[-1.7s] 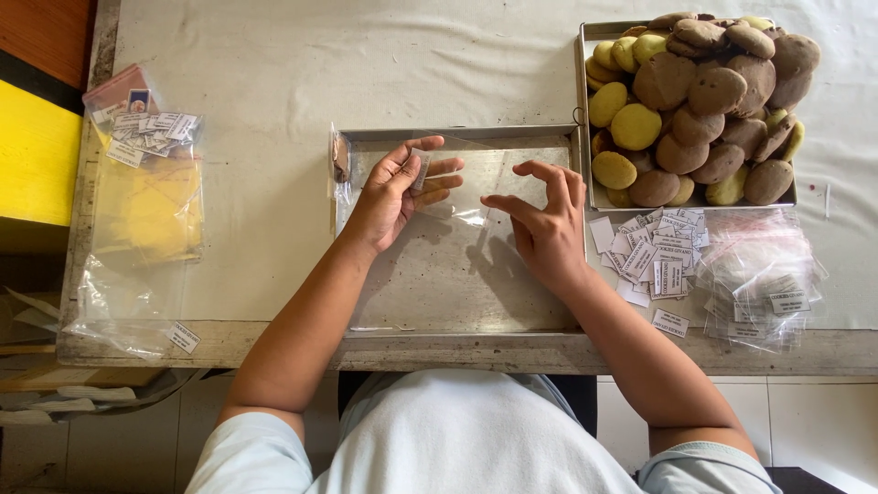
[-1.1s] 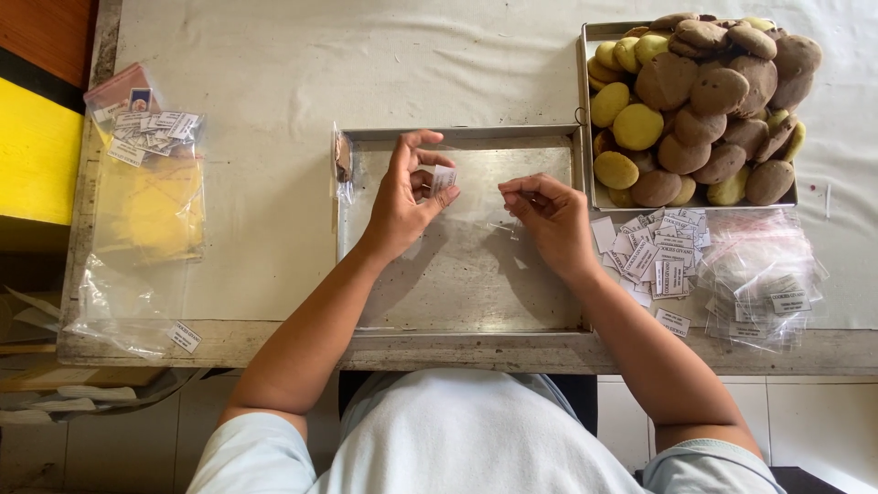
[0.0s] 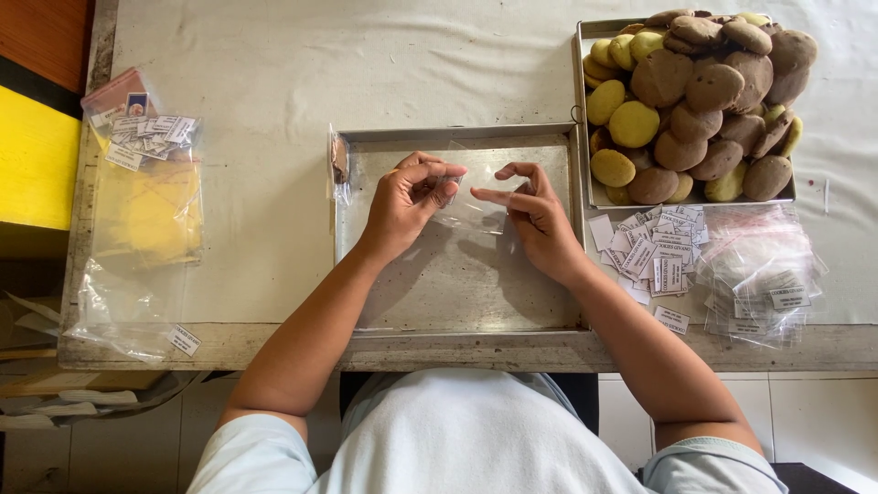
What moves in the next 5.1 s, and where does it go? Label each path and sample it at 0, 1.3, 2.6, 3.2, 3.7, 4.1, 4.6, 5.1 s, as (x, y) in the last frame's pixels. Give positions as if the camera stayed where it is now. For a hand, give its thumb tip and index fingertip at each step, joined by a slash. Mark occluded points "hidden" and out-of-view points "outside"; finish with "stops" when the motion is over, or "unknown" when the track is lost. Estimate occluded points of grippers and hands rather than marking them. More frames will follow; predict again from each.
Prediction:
round brown cookie: (663, 78) (660, 81) (575, 111) (524, 178) (518, 179) (525, 181) (500, 189) (487, 191)
left hand: (456, 184)/(463, 172) (442, 167)/(450, 168) (437, 164)/(445, 165) (433, 160)/(440, 157) (435, 161)/(443, 157) (439, 164)/(446, 162) (446, 174)/(456, 169) (443, 172)/(465, 164)
right hand: (516, 208)/(478, 190) (660, 59)/(642, 49) (589, 134)/(600, 117) (540, 177)/(547, 167) (540, 173)/(535, 176) (552, 173)/(536, 184) (531, 185)/(516, 195) (518, 193)/(508, 200)

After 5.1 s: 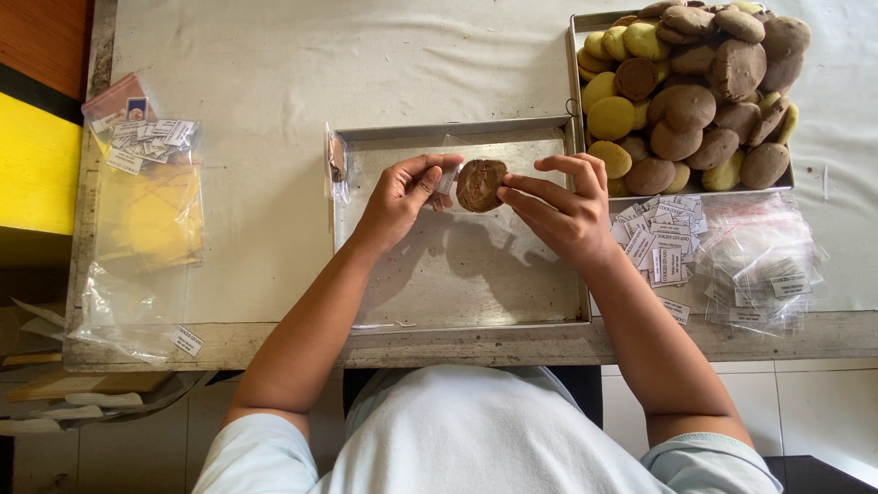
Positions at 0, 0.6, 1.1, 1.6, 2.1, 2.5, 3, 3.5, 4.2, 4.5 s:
small clear plastic bag with label: (476, 187) (474, 189) (474, 191) (472, 190) (468, 192) (473, 206) (480, 201) (477, 210) (476, 203) (476, 198)
round brown cookie: (481, 185) (476, 189) (472, 191) (465, 189) (456, 189) (462, 202) (478, 210) (477, 220) (475, 210) (473, 206)
left hand: (438, 168)/(460, 160) (440, 174)/(462, 153) (445, 181)/(458, 155) (447, 179)/(468, 177) (447, 183)/(461, 178) (453, 193)/(468, 187) (447, 179)/(486, 203) (457, 184)/(467, 192) (451, 178)/(448, 149) (447, 174)/(447, 168)
right hand: (513, 187)/(503, 194) (509, 193)/(500, 201) (504, 191)/(497, 201) (501, 194)/(491, 191) (509, 191)/(485, 192) (507, 202)/(506, 155) (489, 203)/(495, 186) (492, 194)/(498, 186) (503, 181)/(508, 177) (508, 178)/(525, 156)

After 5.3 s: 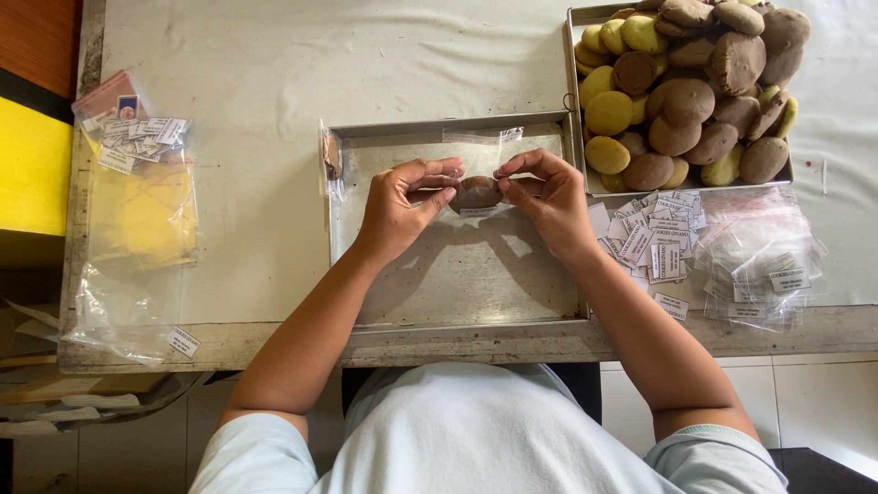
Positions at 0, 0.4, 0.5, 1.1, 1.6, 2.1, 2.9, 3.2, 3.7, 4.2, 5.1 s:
small clear plastic bag with label: (479, 182) (479, 179) (478, 179) (480, 178) (478, 179) (478, 184) (475, 199) (475, 204) (479, 210) (477, 207) (470, 213)
left hand: (455, 188)/(461, 162) (451, 188)/(463, 166) (451, 188)/(463, 165) (453, 184)/(457, 166) (451, 182)/(457, 176) (454, 184)/(460, 170) (453, 185)/(455, 185) (450, 187)/(450, 190) (450, 187)/(457, 184) (474, 212)/(467, 202) (475, 210)/(473, 179)
right hand: (498, 181)/(505, 167) (496, 182)/(502, 170) (497, 181)/(502, 170) (500, 178)/(501, 169) (502, 179)/(505, 166) (498, 182)/(508, 167) (497, 177)/(500, 174) (498, 178)/(500, 184) (506, 175)/(505, 193) (496, 185)/(505, 188) (491, 188)/(493, 180)

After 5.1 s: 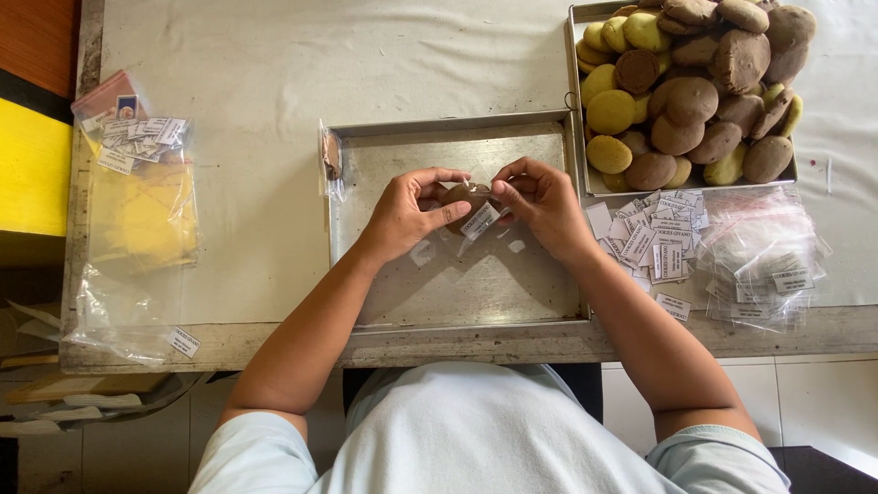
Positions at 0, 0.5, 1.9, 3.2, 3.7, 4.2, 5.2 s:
left hand: (475, 210)/(473, 179) (470, 205)/(464, 176) (464, 188)/(475, 197) (476, 239)/(461, 147) (479, 226)/(477, 186) (479, 231)/(478, 187) (476, 229)/(479, 198)
right hand: (491, 187)/(494, 179) (495, 185)/(506, 166) (499, 185)/(510, 166) (471, 229)/(475, 175) (482, 205)/(504, 157) (492, 189)/(510, 157) (479, 203)/(499, 159)

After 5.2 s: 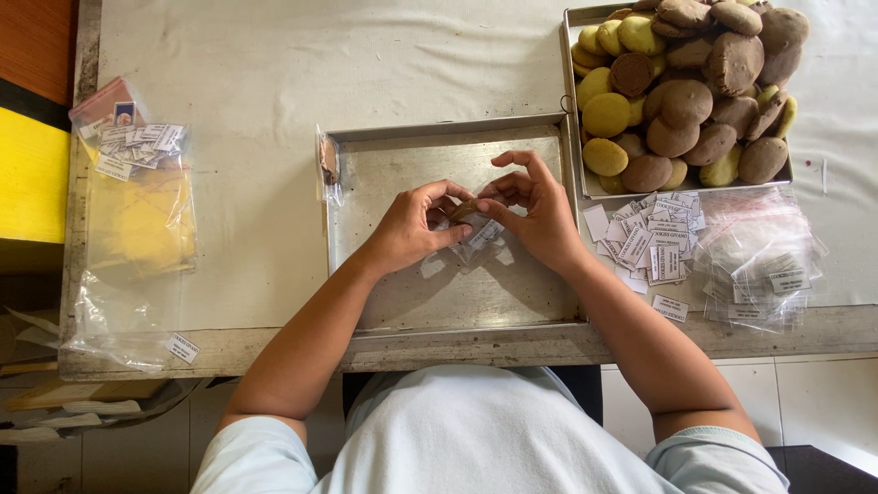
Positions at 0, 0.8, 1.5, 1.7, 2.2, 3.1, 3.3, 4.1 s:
small clear plastic bag with label: (473, 226) (474, 225) (467, 215) (392, 151) (341, 158) stops
round brown cookie: (471, 217) (473, 215) (467, 206) (388, 149) (339, 157) (340, 158) (340, 157) hidden
left hand: (473, 233)/(476, 202) (472, 234)/(474, 207) (460, 225)/(464, 194) (392, 170)/(387, 144) (344, 175)/(319, 133) (339, 177)/(308, 125) (340, 180)/(317, 130) (342, 176)/(337, 143)
right hand: (477, 207)/(496, 163) (484, 202)/(500, 164) (493, 189)/(513, 154) (497, 182)/(517, 151) stops

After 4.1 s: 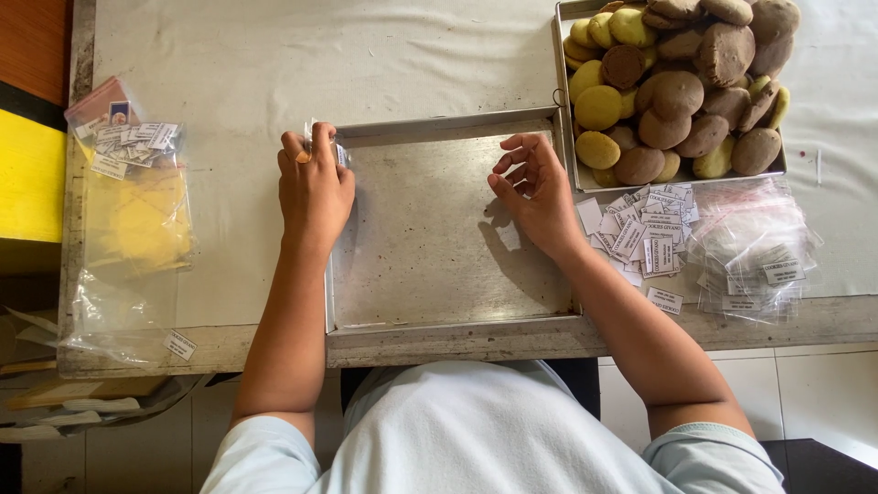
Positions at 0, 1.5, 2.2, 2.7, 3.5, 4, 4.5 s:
small clear plastic bag with label: hidden hidden (771, 256) (621, 159) (463, 185) (453, 196) (452, 203)
left hand: (335, 173)/(328, 140) (375, 148)/(321, 88) (418, 182)/(408, 132) (452, 250)/(441, 150) (444, 187)/(443, 167) (447, 187)/(442, 161) (441, 190)/(453, 180)
right hand: (491, 178)/(504, 147) (689, 126)/(704, 127) (779, 246)/(812, 220) (651, 176)/(673, 146) (475, 175)/(501, 138) (470, 183)/(468, 181) (463, 187)/(463, 191)

